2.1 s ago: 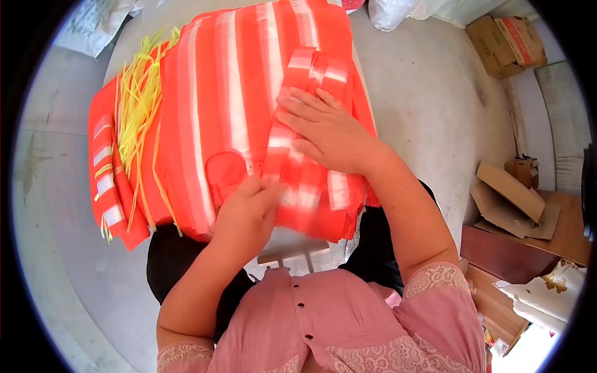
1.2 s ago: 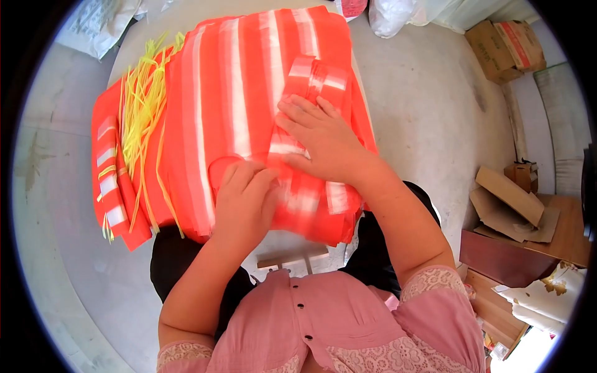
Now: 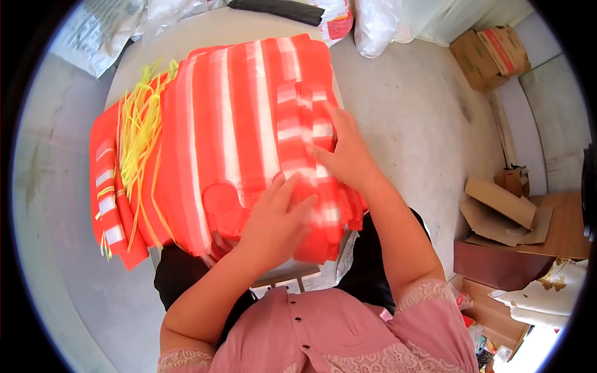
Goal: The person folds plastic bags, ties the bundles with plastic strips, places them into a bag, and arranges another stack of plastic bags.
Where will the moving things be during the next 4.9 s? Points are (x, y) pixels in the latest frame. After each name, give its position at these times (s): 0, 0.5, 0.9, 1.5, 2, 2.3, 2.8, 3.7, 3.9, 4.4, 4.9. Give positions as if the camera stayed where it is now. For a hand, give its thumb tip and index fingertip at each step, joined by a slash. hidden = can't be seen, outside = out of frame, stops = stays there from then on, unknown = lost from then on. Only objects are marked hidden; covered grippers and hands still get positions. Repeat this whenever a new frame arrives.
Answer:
thick folded bundle of red-and-white bags: (309, 168) (311, 164) (292, 169) (285, 170) (279, 161) (276, 165) (301, 173) (305, 159) stops
yellow plastic tie strip: (154, 186) (154, 186) (154, 186) (156, 162) (193, 157) (242, 143) (252, 121) (260, 129) (259, 130) (258, 137) (252, 156)
left hand: (303, 227)/(313, 197) (298, 202)/(280, 167) (289, 209)/(272, 179) (161, 186)/(152, 175) (152, 188)/(181, 171) (242, 174)/(283, 178) (310, 187)/(283, 163) (303, 177)/(284, 142) (304, 176)/(286, 141) (306, 175)/(288, 142) (306, 176)/(292, 152)
right hand: (314, 148)/(327, 104) (304, 142)/(334, 85) (283, 148)/(317, 93) (276, 161)/(297, 98) (275, 145)/(299, 106) (273, 155)/(295, 105) (302, 171)/(318, 110) (337, 150)/(337, 140) (339, 152)/(334, 145) (336, 157)/(327, 151) (343, 163)/(342, 149)

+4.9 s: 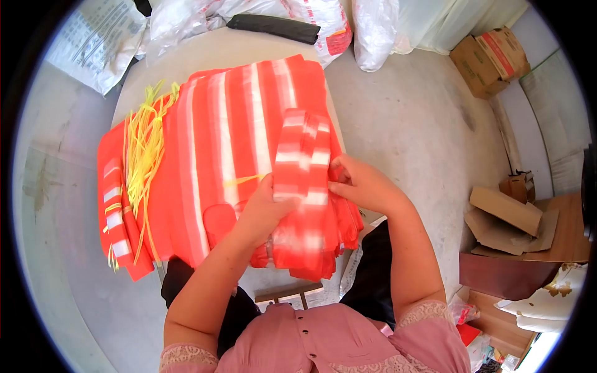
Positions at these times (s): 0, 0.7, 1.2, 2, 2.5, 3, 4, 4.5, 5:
thick folded bundle of red-and-white bags: (302, 185) (303, 188) (301, 189) (300, 191) (300, 191) (297, 192) (291, 195) stops
yellow plastic tie strip: (250, 178) (288, 193) (267, 178) (268, 171) (278, 191) (274, 182) (280, 189) (286, 193) (274, 188)
left hand: (299, 199)/(287, 175) (298, 200)/(282, 181) (287, 211)/(282, 179) (250, 186)/(250, 182) (271, 192)/(273, 180) (268, 182)/(266, 183) (259, 189)/(256, 186) (266, 191)/(259, 195) (262, 194)/(254, 201)
right hand: (336, 185)/(335, 171) (311, 186)/(306, 183) (292, 179)/(291, 176) (289, 177)/(280, 165) (278, 190)/(272, 184) (285, 186)/(281, 177) (305, 191)/(295, 180) (301, 197)/(305, 199) (279, 197)/(289, 200)

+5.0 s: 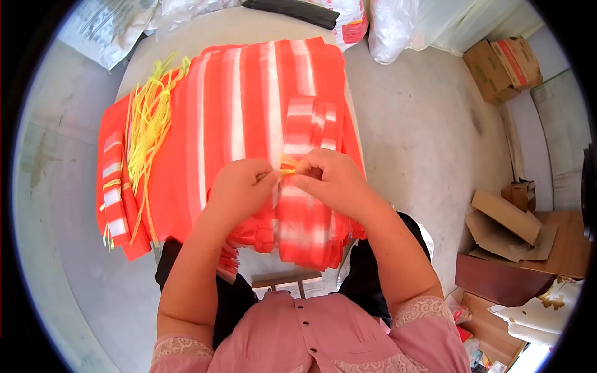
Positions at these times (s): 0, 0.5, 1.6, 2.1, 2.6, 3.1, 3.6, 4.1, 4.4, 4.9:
thick folded bundle of red-and-white bags: (307, 179) (306, 179) (300, 178) (300, 179) (300, 180) (301, 181) (305, 183) (296, 194) (314, 176) (312, 173)
yellow plastic tie strip: (289, 169) (287, 179) (288, 156) (287, 162) (288, 170) (295, 177) (298, 180) (296, 190) (313, 169) (308, 165)
left hand: (274, 174)/(265, 182) (277, 170)/(283, 162) (285, 177)/(282, 175) (284, 172)/(283, 172) (283, 167)/(284, 175) (268, 169)/(260, 155) (284, 195)/(281, 186) (280, 185)/(305, 189) (311, 217)/(308, 195) (306, 215)/(311, 195)
right hand: (294, 178)/(303, 183) (293, 179)/(297, 176) (295, 173)/(286, 163) (297, 171)/(287, 155) (297, 178)/(290, 171) (322, 175)/(321, 152) (321, 169)/(324, 136) (304, 170)/(319, 125) (329, 148)/(345, 109) (330, 168)/(341, 128)

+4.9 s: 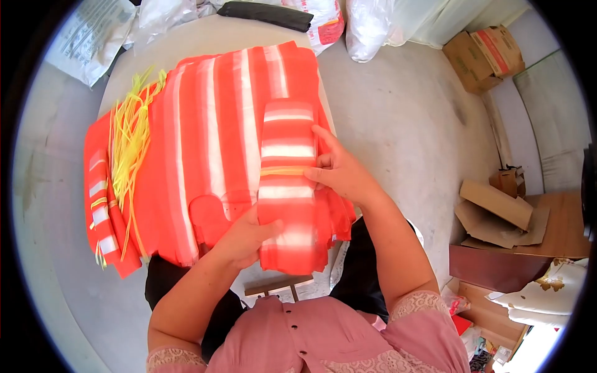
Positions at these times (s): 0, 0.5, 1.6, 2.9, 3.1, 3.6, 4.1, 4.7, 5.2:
thick folded bundle of red-and-white bags: (288, 179) (290, 182) (321, 203) (393, 269) (394, 268) (393, 266) (390, 265) (395, 259) (395, 259)
yellow plastic tie strip: (285, 172) (269, 175) (308, 183) (385, 270) (386, 267) stops
left hand: (286, 221)/(290, 200) (292, 246)/(284, 221) (316, 268)/(317, 252) (370, 302)/(372, 298) (372, 303)/(375, 299) (375, 303)/(377, 299) (374, 303)/(377, 299) (371, 303)/(374, 300) (378, 317)/(382, 307)
right hand: (306, 173)/(315, 131) (274, 199)/(267, 157) (317, 215)/(330, 168) (381, 279)/(390, 266) (382, 276)/(390, 263) (379, 281)/(385, 272) (371, 283)/(372, 274) (366, 288)/(364, 286) (369, 271)/(370, 269)

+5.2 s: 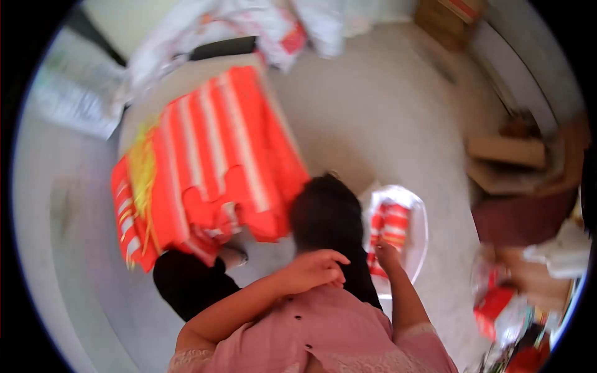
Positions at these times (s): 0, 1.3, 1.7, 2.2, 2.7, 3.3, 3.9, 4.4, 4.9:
slim tied bundle of red-and-white bags: (126, 216) (126, 216) (126, 216) (120, 217) (145, 226) (209, 227) (281, 229) (402, 244) (375, 237)
left hand: (337, 273)/(347, 264) (180, 214)/(162, 197) (138, 239)/(126, 234) (124, 248)/(120, 242) (135, 247)/(132, 227) (211, 255)/(221, 229) (247, 257)/(282, 222) (316, 255)/(330, 255) (310, 250)/(321, 257)
right hand: (374, 248)/(376, 247) (246, 211)/(237, 191) (246, 207)/(242, 192) (242, 204)/(239, 190) (216, 222)/(208, 220) (226, 263)/(221, 232) (307, 261)/(302, 218) (400, 256)/(404, 240) (371, 253)/(379, 242)

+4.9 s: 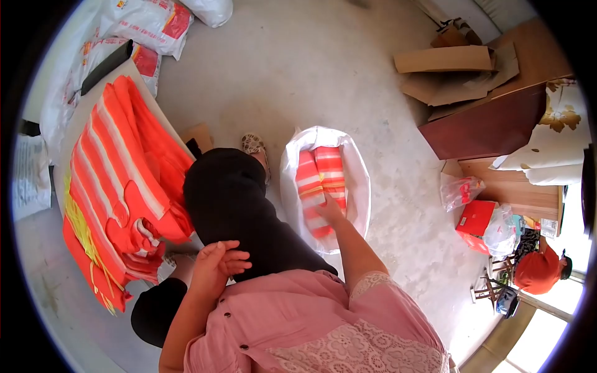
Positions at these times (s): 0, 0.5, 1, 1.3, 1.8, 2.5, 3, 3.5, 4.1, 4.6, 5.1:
flat stack of red-and-white striped bags: (107, 170) (107, 170) (107, 170) (107, 170) (107, 170) (107, 170) (107, 170) (104, 164) (103, 165) (104, 166) (102, 180)
left hand: (218, 240)/(235, 242) (216, 241)/(233, 245) (212, 244)/(229, 248) (213, 244)/(229, 248) (213, 244)/(230, 250) (201, 258)/(218, 245) (106, 237)/(101, 221) (112, 227)/(106, 213) (94, 217)/(88, 210) (83, 229)/(82, 224) (96, 251)/(87, 234)
right hand: (314, 207)/(320, 192) (310, 216)/(317, 208) (313, 219)/(323, 215) (304, 222)/(303, 219) (303, 223)/(299, 222) (316, 196)/(313, 193) (195, 158)/(189, 155) (124, 214)/(118, 214) (105, 206)/(104, 197) (98, 194)/(98, 190) (110, 226)/(100, 220)

